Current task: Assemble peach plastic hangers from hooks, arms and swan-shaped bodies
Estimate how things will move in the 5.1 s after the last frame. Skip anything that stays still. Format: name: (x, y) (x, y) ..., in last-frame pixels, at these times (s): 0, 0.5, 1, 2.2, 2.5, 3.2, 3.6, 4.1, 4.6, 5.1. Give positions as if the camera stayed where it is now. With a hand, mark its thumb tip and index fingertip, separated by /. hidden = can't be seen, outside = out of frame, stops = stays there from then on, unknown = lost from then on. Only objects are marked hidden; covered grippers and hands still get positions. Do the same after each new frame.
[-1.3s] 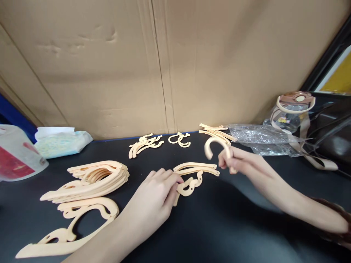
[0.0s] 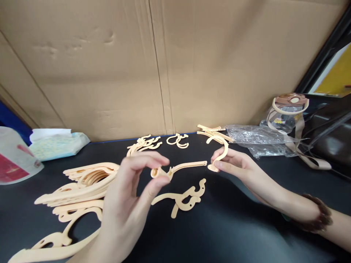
peach plastic hanger hook: (226, 145) (220, 160) (219, 155) (220, 154) (218, 157) (218, 152) (218, 152) (225, 152) (219, 163) (217, 166)
peach curved hanger arm: (161, 173) (179, 205) (177, 185) (183, 181) (183, 182) (180, 179) (180, 180) (188, 187) (156, 195) (148, 198)
left hand: (162, 172)/(161, 170) (196, 204)/(199, 203) (189, 201)/(210, 199) (174, 178)/(168, 171) (177, 174)/(167, 168) (172, 171)/(165, 165) (173, 171)/(164, 164) (179, 190)/(192, 180) (187, 198)/(193, 198) (177, 199)/(186, 209)
right hand: (214, 163)/(214, 163) (211, 190)/(212, 183) (211, 174)/(212, 172) (211, 169)/(212, 168) (210, 175)/(212, 174) (211, 170)/(212, 168) (210, 169)/(212, 170) (212, 176)/(217, 172) (205, 188)/(209, 189) (208, 188)/(210, 187)

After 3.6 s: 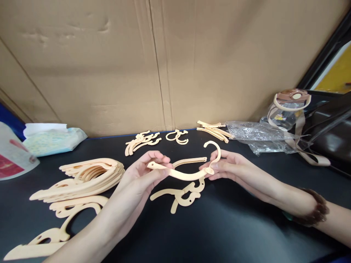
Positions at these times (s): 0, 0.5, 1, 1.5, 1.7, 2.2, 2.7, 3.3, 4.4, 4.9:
peach plastic hanger hook: (218, 148) (226, 147) (219, 158) (218, 161) (219, 160) (211, 162) (209, 170) (212, 171) (155, 147) (158, 149)
peach curved hanger arm: (180, 175) (187, 183) (154, 191) (147, 194) (145, 195) (146, 195) (152, 195) (152, 197) (146, 206) (147, 202)
peach curved hanger arm: (187, 161) (187, 161) (187, 161) (187, 161) (187, 161) (187, 161) (187, 161) (187, 161) (195, 163) (193, 167)
left hand: (173, 166)/(163, 160) (179, 186)/(191, 176) (186, 193)/(192, 194) (176, 195)/(185, 204) (179, 195)/(187, 199) (186, 202)/(191, 203) (189, 210)/(194, 211) (189, 206)/(198, 199) (170, 171)/(162, 167) (163, 158)/(168, 164)
right hand: (210, 165)/(212, 165) (212, 172)/(217, 168) (205, 184)/(209, 185) (208, 184)/(210, 182) (208, 180)/(210, 179) (206, 181)/(206, 177) (204, 193)/(211, 189) (204, 187)/(204, 186) (213, 153)/(213, 163) (215, 151)/(219, 167)

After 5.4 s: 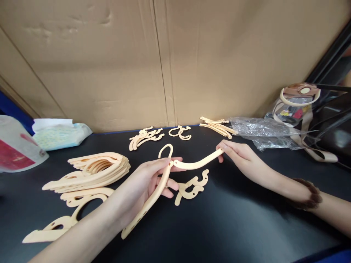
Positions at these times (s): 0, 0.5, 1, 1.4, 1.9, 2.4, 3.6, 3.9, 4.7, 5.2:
peach plastic hanger hook: (171, 147) (177, 149) (174, 148) (173, 146) (186, 151) (188, 154) (195, 162) (194, 158) (186, 147) (205, 108)
peach curved hanger arm: (154, 197) (158, 205) (157, 206) (156, 203) (160, 209) (160, 212) (166, 217) (166, 218) (173, 190) (177, 150)
peach curved hanger arm: (199, 164) (204, 170) (200, 181) (201, 167) (203, 182) (204, 183) (207, 192) (207, 192) (204, 181) (217, 146)
left hand: (174, 161)/(182, 162) (181, 164)/(189, 168) (179, 165)/(187, 168) (179, 164)/(186, 163) (187, 170)/(195, 171) (189, 170)/(199, 179) (194, 175)/(204, 189) (195, 177)/(203, 189) (187, 167)/(192, 166) (162, 157)/(164, 151)
right hand: (219, 144)/(223, 161) (219, 146)/(224, 163) (209, 177)/(207, 175) (213, 169)/(209, 173) (211, 181)/(207, 185) (211, 179)/(212, 186) (215, 190)/(211, 194) (214, 188)/(215, 193) (206, 178)/(208, 186) (219, 146)/(220, 153)

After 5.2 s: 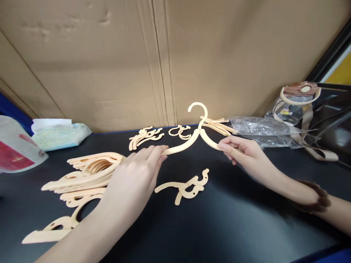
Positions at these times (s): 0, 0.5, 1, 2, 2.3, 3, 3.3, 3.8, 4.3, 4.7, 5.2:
peach plastic hanger hook: (205, 107) (201, 110) (237, 122) (240, 129) (237, 132) (231, 134) (230, 136) (225, 138) (223, 138) (216, 135) (210, 138)
peach curved hanger arm: (177, 150) (175, 152) (204, 176) (208, 160) (207, 165) (205, 174) (205, 177) (206, 178) (203, 171) (201, 161) (206, 181)
peach curved hanger arm: (217, 145) (217, 148) (269, 172) hidden hidden hidden hidden hidden hidden hidden hidden
peach swan-shaped hanger piece: (182, 188) (182, 188) (182, 188) (180, 181) (171, 181) (175, 180) (176, 184) (179, 188) (175, 176) (173, 167) (181, 174)
left hand: (162, 157)/(164, 151) (162, 159)/(161, 160) (180, 184)/(192, 177) (180, 182)/(179, 187) (169, 179)/(171, 186) (187, 180)/(174, 189) (185, 185)/(175, 195) (188, 190)/(187, 180) (183, 176)/(185, 162) (171, 166)/(177, 171) (179, 187)/(198, 166)
right hand: (219, 145)/(220, 152) (214, 154)/(213, 140) (217, 175)/(201, 169) (211, 164)/(203, 157) (211, 169)/(201, 163) (212, 177)/(201, 172) (213, 179)/(201, 174) (214, 180)/(200, 175) (213, 169)/(204, 162) (220, 145)/(222, 139) (215, 155)/(232, 167)

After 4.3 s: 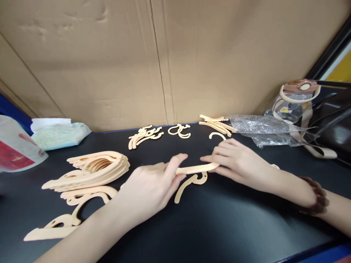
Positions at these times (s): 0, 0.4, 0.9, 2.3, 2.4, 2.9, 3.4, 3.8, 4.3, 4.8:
peach plastic hanger hook: (222, 136) (215, 133) (209, 137) (185, 165) (184, 160) (178, 140) (158, 156) (150, 158) (81, 213) (94, 158)
peach curved hanger arm: (202, 169) (200, 159) (204, 179) (164, 193) (161, 190) (149, 181) (111, 175) (111, 219) (94, 229) (83, 232)
peach curved hanger arm: hidden hidden hidden (229, 169) (226, 178) (209, 172) (199, 169) (186, 183) (157, 185) (154, 175)
peach swan-shaped hanger piece: (174, 174) (172, 165) (180, 171) (156, 162) (148, 160) (119, 165) (89, 150) (83, 232) (81, 239) (58, 247)
peach swan-shaped hanger piece: (192, 180) (192, 180) (192, 180) (192, 180) (192, 180) (192, 180) (192, 180) (192, 180) (192, 180) (216, 176)
left hand: (182, 174)/(184, 161) (170, 164)/(176, 169) (177, 185)/(196, 164) (197, 180)/(201, 167) (206, 195)/(209, 176) (196, 180)/(195, 165) (191, 176)/(160, 186) (204, 192)/(198, 183) (184, 162)/(179, 172) (173, 160)/(187, 161)
right hand: (212, 167)/(203, 161) (218, 144)/(221, 138) (214, 154)/(231, 165) (212, 197)/(193, 198) (212, 195)/(201, 194) (212, 175)/(209, 171) (212, 168)/(209, 164) (211, 178)/(206, 173) (205, 182)/(199, 172) (215, 158)/(219, 160)

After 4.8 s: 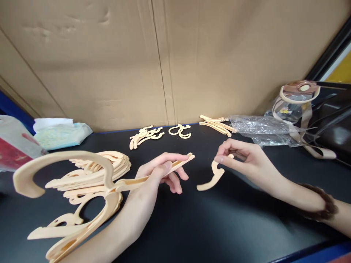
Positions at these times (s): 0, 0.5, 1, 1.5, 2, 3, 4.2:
peach plastic hanger hook: (98, 159) (117, 193) (127, 158) (128, 165) (138, 167) (132, 163) (139, 159)
peach curved hanger arm: (88, 229) (107, 225) (116, 219) (114, 221) (115, 221) (115, 223) (117, 219)
peach curved hanger arm: (156, 175) (165, 183) (175, 185) (173, 183) (177, 187) (176, 185) (182, 190)
peach swan-shaped hanger piece: (65, 244) (88, 237) (99, 230) (95, 234) (92, 231) (93, 234) (94, 227)
peach swan-shaped hanger piece: (216, 176) (239, 167) (215, 168) (211, 164) (212, 175) (213, 167) (220, 181)
left hand: (175, 161)/(188, 161) (191, 166)/(193, 162) (190, 165)/(196, 182) (193, 168)/(183, 189) (191, 176)/(188, 202) (196, 173)/(180, 199) (198, 180)/(182, 201)
right hand: (215, 159)/(219, 161) (224, 143)/(220, 150) (218, 172)/(203, 163) (215, 169)/(207, 166) (210, 181)/(219, 179) (211, 172)/(223, 169) (215, 190)/(215, 187)

